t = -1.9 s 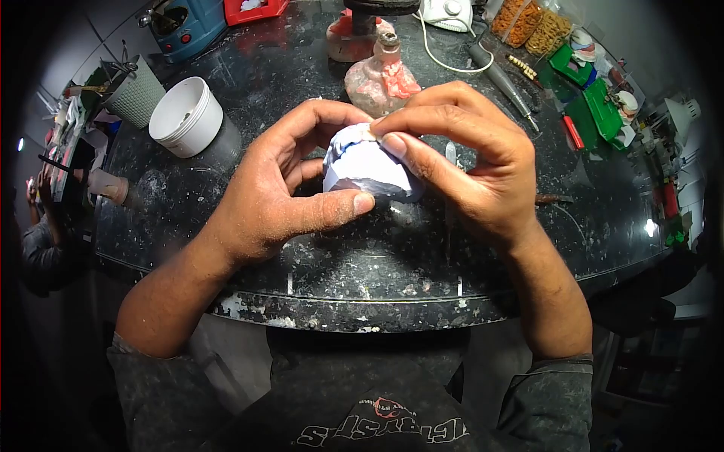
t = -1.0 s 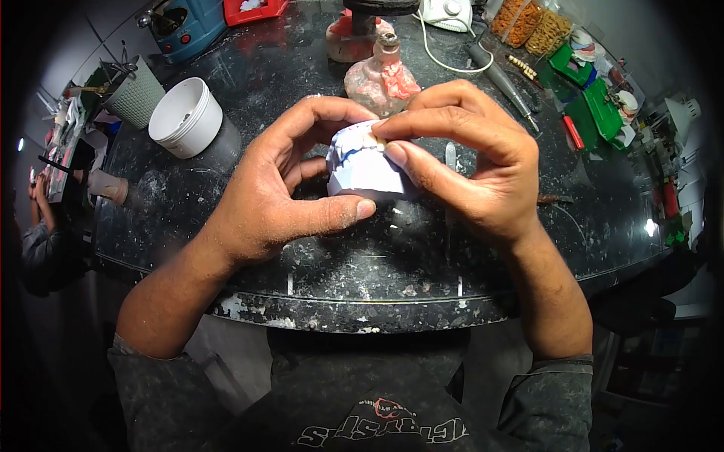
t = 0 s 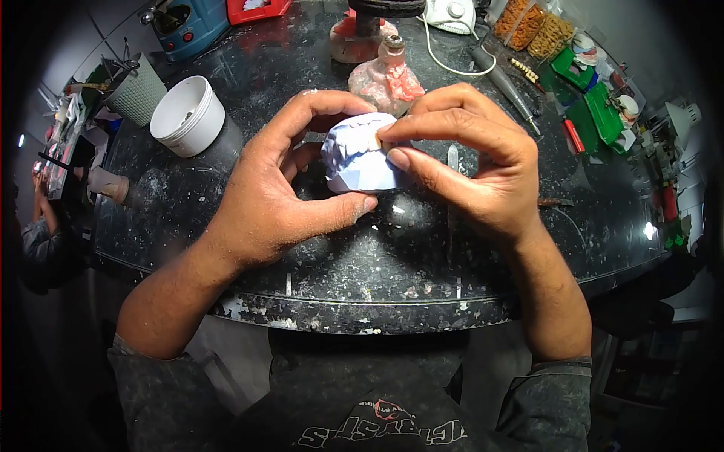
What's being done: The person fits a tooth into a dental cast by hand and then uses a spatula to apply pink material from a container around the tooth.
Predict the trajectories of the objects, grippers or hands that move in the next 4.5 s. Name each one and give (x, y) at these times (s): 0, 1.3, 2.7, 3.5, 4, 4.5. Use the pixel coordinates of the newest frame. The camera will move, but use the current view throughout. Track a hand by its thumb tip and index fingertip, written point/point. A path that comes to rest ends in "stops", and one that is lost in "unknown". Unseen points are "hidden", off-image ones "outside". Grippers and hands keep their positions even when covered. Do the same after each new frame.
pale blue dental cast: (362, 155) (355, 147) (308, 93) (276, 93) (294, 99) (295, 100)
wooden-handled wax spatula: (549, 202) (549, 202) (546, 203) (556, 21) (514, 56) (508, 53)
small artificial tooth: (384, 144) (380, 136) (295, 95) hidden hidden hidden
left hand: (367, 210)/(364, 107) (360, 198)/(359, 102) (288, 127)/(292, 53) (295, 124)/(284, 53) (307, 130)/(297, 60) (310, 137)/(300, 61)
right hand: (402, 160)/(393, 134) (404, 148)/(388, 122) (553, 227)/(552, 195) (554, 23)/(522, 8) (493, 52)/(486, 29) (491, 53)/(485, 30)

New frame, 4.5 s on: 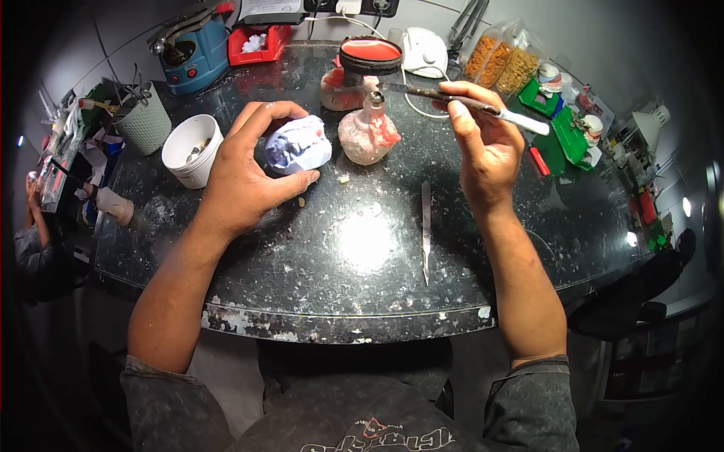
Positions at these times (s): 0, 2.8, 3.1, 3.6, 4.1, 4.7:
pale blue dental cast: (297, 146) hidden hidden (295, 148) (318, 163) (317, 161)
wooden-handled wax spatula: (466, 103) (460, 102) (460, 102) (460, 102) (440, 140) (432, 144)
right hand: (451, 105)/(448, 86) (456, 99)/(446, 85) (456, 99)/(445, 85) (456, 99)/(446, 84) (436, 132)/(424, 123) (421, 137)/(410, 130)

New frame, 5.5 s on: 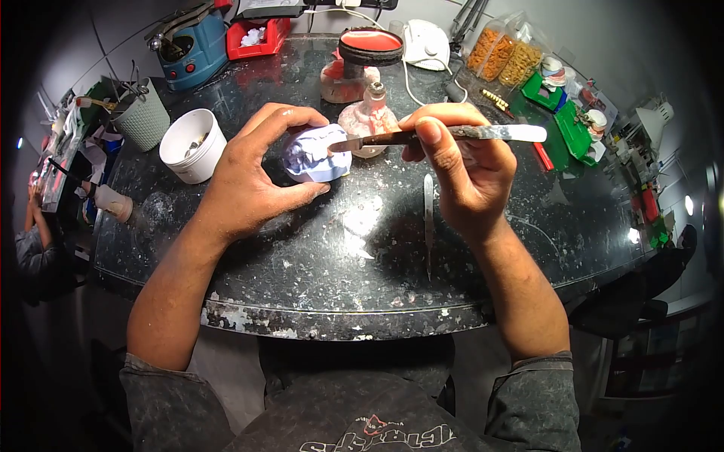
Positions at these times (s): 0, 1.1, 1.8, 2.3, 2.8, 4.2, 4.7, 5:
wooden-handled wax spatula: (436, 136) (480, 91) (470, 96) (469, 95) (469, 95) (428, 134) (431, 133) (434, 132)
left hand: (317, 188)/(321, 123) (321, 193)/(328, 126) (322, 194)/(314, 124) (325, 197)/(307, 126) stops
right hand: (422, 129)/(410, 123) (489, 78)/(466, 72) (474, 86)/(450, 76) (473, 86)/(449, 77) (470, 87)/(449, 77) (426, 126)/(405, 118) (435, 118)/(410, 117) (429, 122)/(411, 115)

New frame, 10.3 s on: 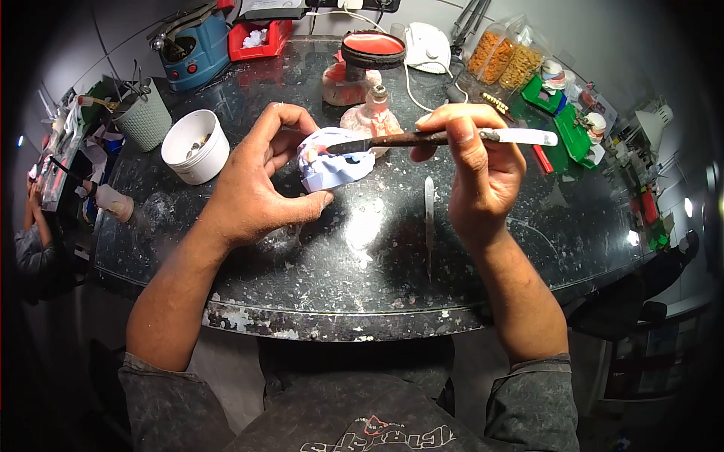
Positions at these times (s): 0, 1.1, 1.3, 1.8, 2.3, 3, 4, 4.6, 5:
pale blue dental cast: (335, 159) (319, 166) (317, 167) (339, 178) (333, 182) (331, 172) stops
wooden-handled wax spatula: (441, 138) (439, 136) (436, 138) (456, 53) (446, 53) (434, 116) (426, 131) stops
small artificial tooth: (313, 156) (326, 162) (325, 163) hidden hidden (319, 167) (331, 171) stops
left hand: (325, 202)/(312, 122) (331, 197)/(309, 134) (328, 199)/(308, 133) (334, 209)/(329, 137) (345, 213)/(320, 149) (342, 201)/(313, 146) stops
right hand: (455, 127)/(430, 121) (440, 131)/(424, 118) (439, 133)/(422, 120) (458, 55)/(448, 40) (445, 49)/(438, 40) (449, 103)/(433, 98) (421, 121)/(412, 120) (427, 126)/(411, 123) (420, 126)/(412, 120)

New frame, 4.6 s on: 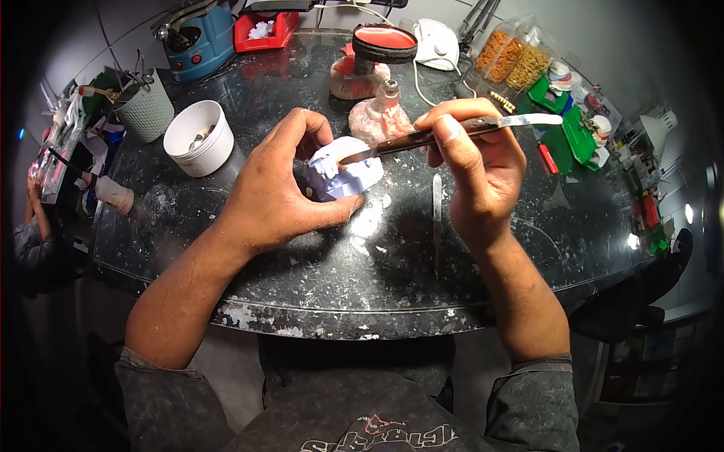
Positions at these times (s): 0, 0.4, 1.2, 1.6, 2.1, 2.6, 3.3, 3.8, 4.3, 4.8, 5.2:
pale blue dental cast: (345, 169) (345, 168) (344, 168) (349, 168) (341, 168) (354, 196) (358, 243) (357, 235) (359, 229) stops
wooden-handled wax spatula: (446, 132) (445, 129) (448, 127) (461, 123) (463, 133) (496, 148) (483, 144) (496, 136) (479, 162) stops
small artificial tooth: (340, 167) (340, 164) (340, 163) (335, 158) (338, 164) (343, 195) (352, 251) (353, 241) (353, 232) stops
left hand: (354, 197)/(325, 140) (354, 199)/(325, 139) (354, 197)/(325, 139) (351, 201)/(329, 139) (345, 201)/(326, 132) (335, 239)/(332, 149) (363, 294)/(347, 189) (354, 281)/(347, 183) (351, 275)/(346, 176) stops
right hand: (444, 123)/(427, 119) (437, 122)/(428, 117) (445, 121)/(434, 113) (464, 110)/(455, 103) (471, 117)/(456, 110) (516, 102)/(492, 129) (492, 108)/(470, 124) (545, 106)/(509, 110) (552, 115)/(497, 125) (545, 112)/(494, 124) (543, 110)/(494, 122)

